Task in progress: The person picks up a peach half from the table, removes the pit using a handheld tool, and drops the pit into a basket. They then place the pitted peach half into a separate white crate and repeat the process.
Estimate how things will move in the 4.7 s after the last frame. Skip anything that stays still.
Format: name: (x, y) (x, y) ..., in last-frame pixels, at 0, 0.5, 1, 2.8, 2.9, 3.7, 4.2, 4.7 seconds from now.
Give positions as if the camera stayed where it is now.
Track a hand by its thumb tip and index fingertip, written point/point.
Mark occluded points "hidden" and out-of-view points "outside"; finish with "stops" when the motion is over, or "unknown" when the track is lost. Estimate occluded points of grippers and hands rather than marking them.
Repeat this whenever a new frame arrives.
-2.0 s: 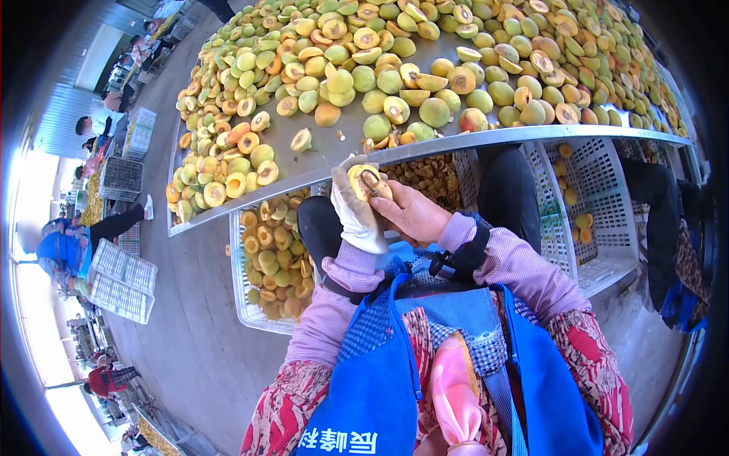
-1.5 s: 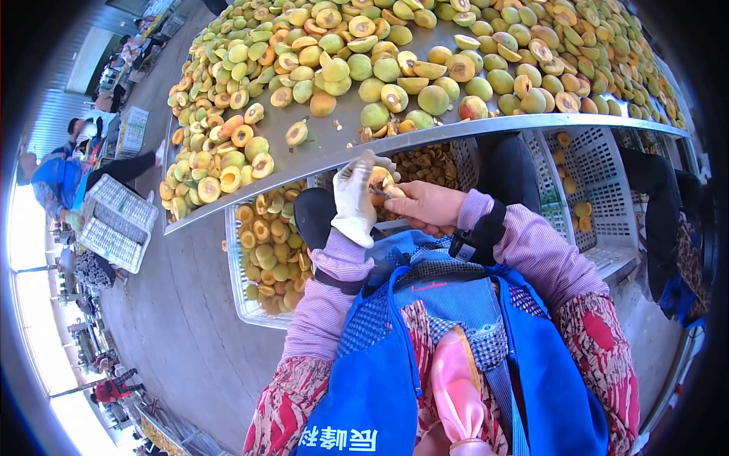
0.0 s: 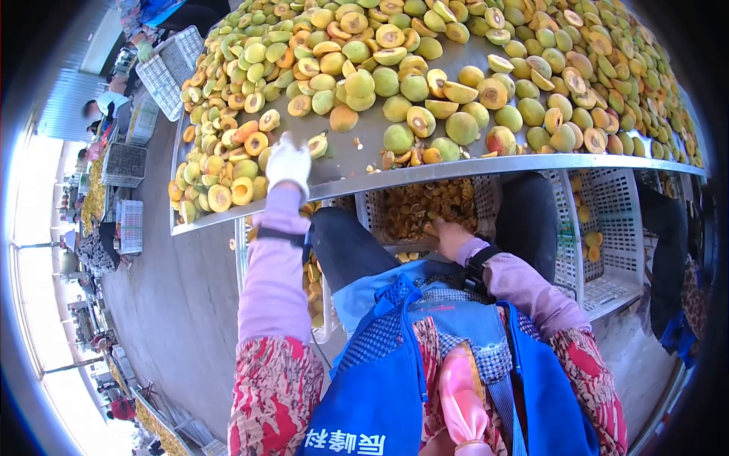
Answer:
wooden-handled pitting tool: (431, 227) (406, 212) (406, 221) (420, 226) (420, 224) (424, 204) (397, 216) (404, 205)
small pale green peach half: (317, 145) (363, 187) (392, 212) (317, 224) hidden hidden hidden hidden
orange peach half: (343, 117) (343, 117) (343, 117) (343, 117) (343, 117) (339, 138) (382, 204) (383, 199)
left hand: (302, 143)/(286, 136) (349, 164)/(359, 157) (366, 190)/(393, 189) (293, 212)/(304, 207) (273, 207)/(261, 204) (319, 122)/(344, 122) (351, 188)/(382, 181) (363, 190)/(373, 172)
right hand: (431, 240)/(436, 223) (400, 231)/(412, 230) (402, 236)/(408, 224) (426, 245)/(434, 234) (441, 243)/(442, 232) (420, 215)/(425, 222) (395, 233)/(403, 217) (394, 226)/(398, 207)

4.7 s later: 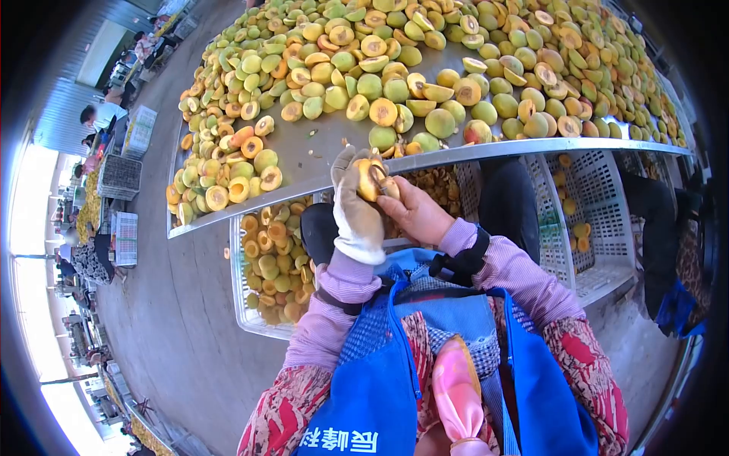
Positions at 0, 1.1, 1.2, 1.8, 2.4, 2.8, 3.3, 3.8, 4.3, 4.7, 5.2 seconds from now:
wooden-handled pitting tool: (387, 186) (380, 204) (379, 204) (387, 219) (393, 221) (404, 213) (427, 221) (401, 136) (369, 55) hidden hidden
orange peach half: (368, 179) (362, 192) (362, 191) (378, 203) (388, 204) (403, 196) (295, 224) hidden hidden hidden hidden
left hand: (350, 171)/(358, 157) (327, 183)/(362, 171) (324, 183)/(361, 169) (349, 173)/(378, 185) (373, 177)/(387, 186) (387, 168)/(407, 179) (274, 218)/(279, 210) (287, 118)/(276, 114) (293, 71)/(281, 71) (284, 93)/(291, 80) (321, 106)/(326, 96)
right hand: (379, 204)/(383, 189) (377, 220)/(381, 199) (377, 217)/(384, 200) (382, 236)/(392, 224) (389, 228)/(405, 245) (407, 212)/(419, 239) (420, 228)/(424, 230) (459, 82)/(470, 86) (373, 62)/(381, 57) (377, 41)/(386, 43) (423, 76)/(425, 74)

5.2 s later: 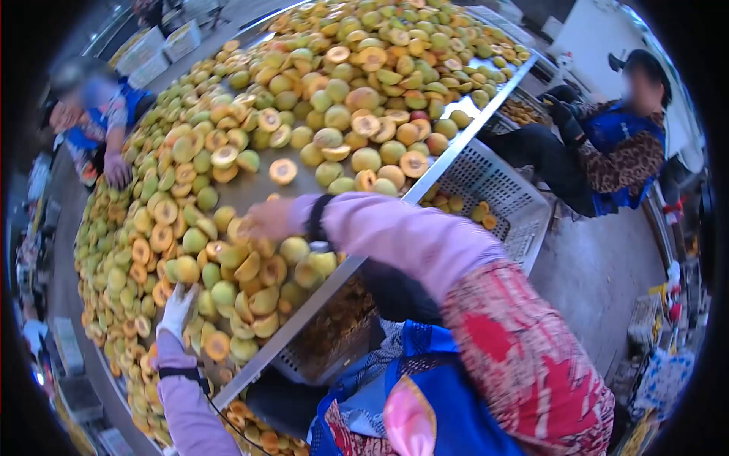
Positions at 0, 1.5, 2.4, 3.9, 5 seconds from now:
wooden-handled pitting tool: hidden (444, 284) (319, 382) (321, 374) (300, 345)
large yellow-orange peach half: hidden hidden (290, 379) (306, 374) (296, 373)
left hand: (192, 297)/(190, 284) (266, 224)/(266, 210) (263, 390)/(278, 366) (276, 376)/(287, 356) (264, 380)/(275, 370)
right hand: (251, 234)/(252, 224) (444, 304)/(437, 277) (325, 393)/(326, 377) (327, 386)/(320, 368) (321, 352)/(319, 341)

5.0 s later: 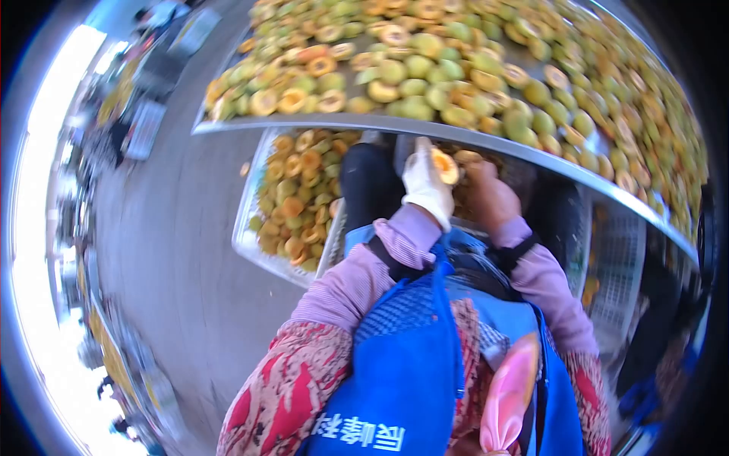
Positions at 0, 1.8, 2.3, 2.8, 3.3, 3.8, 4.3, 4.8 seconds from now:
wooden-handled pitting tool: (468, 158) (458, 186) (468, 198) (470, 202) (467, 202) (496, 212) (483, 201) (492, 184)
yellow-green peach half: (331, 101) (331, 101) (331, 101) (331, 101) (331, 101) (331, 101) (331, 101) (344, 86)
white plastic crate of peach halves: (296, 198) (304, 195) (298, 197) (308, 197) (296, 191) (315, 187) stops
left hand: (417, 138)/(430, 145) (297, 268)/(292, 267) (292, 270)/(293, 263) (302, 273)/(303, 265) (271, 238)/(263, 239) (290, 100)/(274, 100) (288, 108)/(273, 98) (354, 83)/(342, 73)
right hand: (474, 181)/(481, 174) (446, 194)/(458, 180) (460, 200)/(472, 193) (459, 205)/(471, 201) (457, 205)/(469, 200) (487, 217)/(494, 214) (476, 209)/(482, 207) (485, 193)/(485, 192)

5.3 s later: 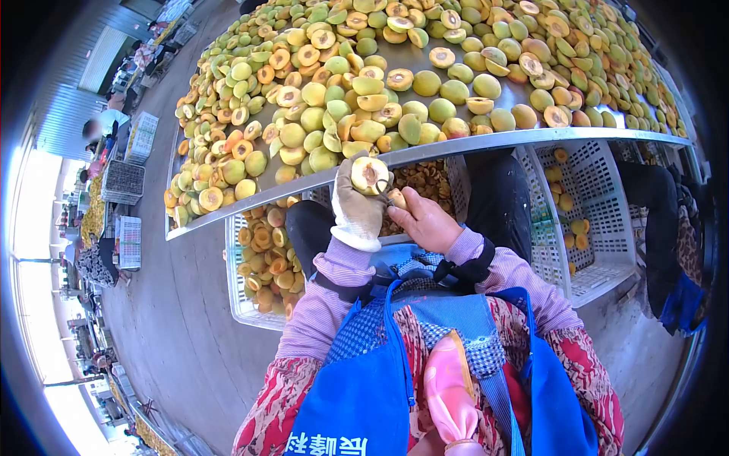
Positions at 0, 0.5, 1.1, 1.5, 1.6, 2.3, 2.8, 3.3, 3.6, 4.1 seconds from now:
wooden-handled pitting tool: (395, 197) (389, 187) (388, 196) (385, 202) (388, 208) (374, 222) (414, 226) (354, 189) (380, 199) (377, 206)
yellow-green peach half: (369, 174) (376, 176) (377, 185) (384, 187) (390, 195) (333, 198) hidden hidden hidden hidden
pale yellow peach half: (292, 154) (292, 154) (292, 154) (292, 154) (292, 154) (292, 154) (294, 134) (326, 184) (352, 199) (353, 199)
left hand: (382, 175)/(367, 155) (350, 163)/(372, 158) (358, 162)/(376, 166) (377, 168)/(385, 169) (379, 174)/(391, 178) (331, 187)/(325, 181) (299, 150)/(281, 153) (309, 170)/(326, 164) (343, 191)/(350, 180) (339, 188)/(350, 179)
right hand: (392, 208)/(402, 201) (384, 202)/(396, 193) (382, 211)/(390, 195) (386, 207)/(395, 222) (388, 210)/(398, 230) (382, 219)/(385, 241) (410, 233)/(416, 222) (352, 204)/(359, 200) (375, 213)/(386, 209) (374, 220)/(388, 213)

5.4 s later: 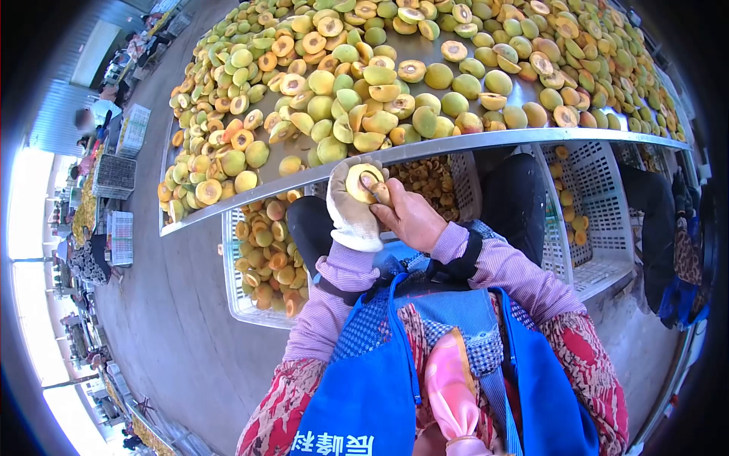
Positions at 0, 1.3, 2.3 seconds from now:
wooden-handled pitting tool: (379, 192) (398, 184) (385, 185)
pale yellow peach half: (364, 182) (378, 173) (368, 175)
left hand: (346, 168)/(363, 164) (347, 163)/(372, 150) (335, 163)/(363, 156)
right hand: (375, 207)/(388, 197) (396, 199)/(392, 201) (383, 198)/(387, 179)

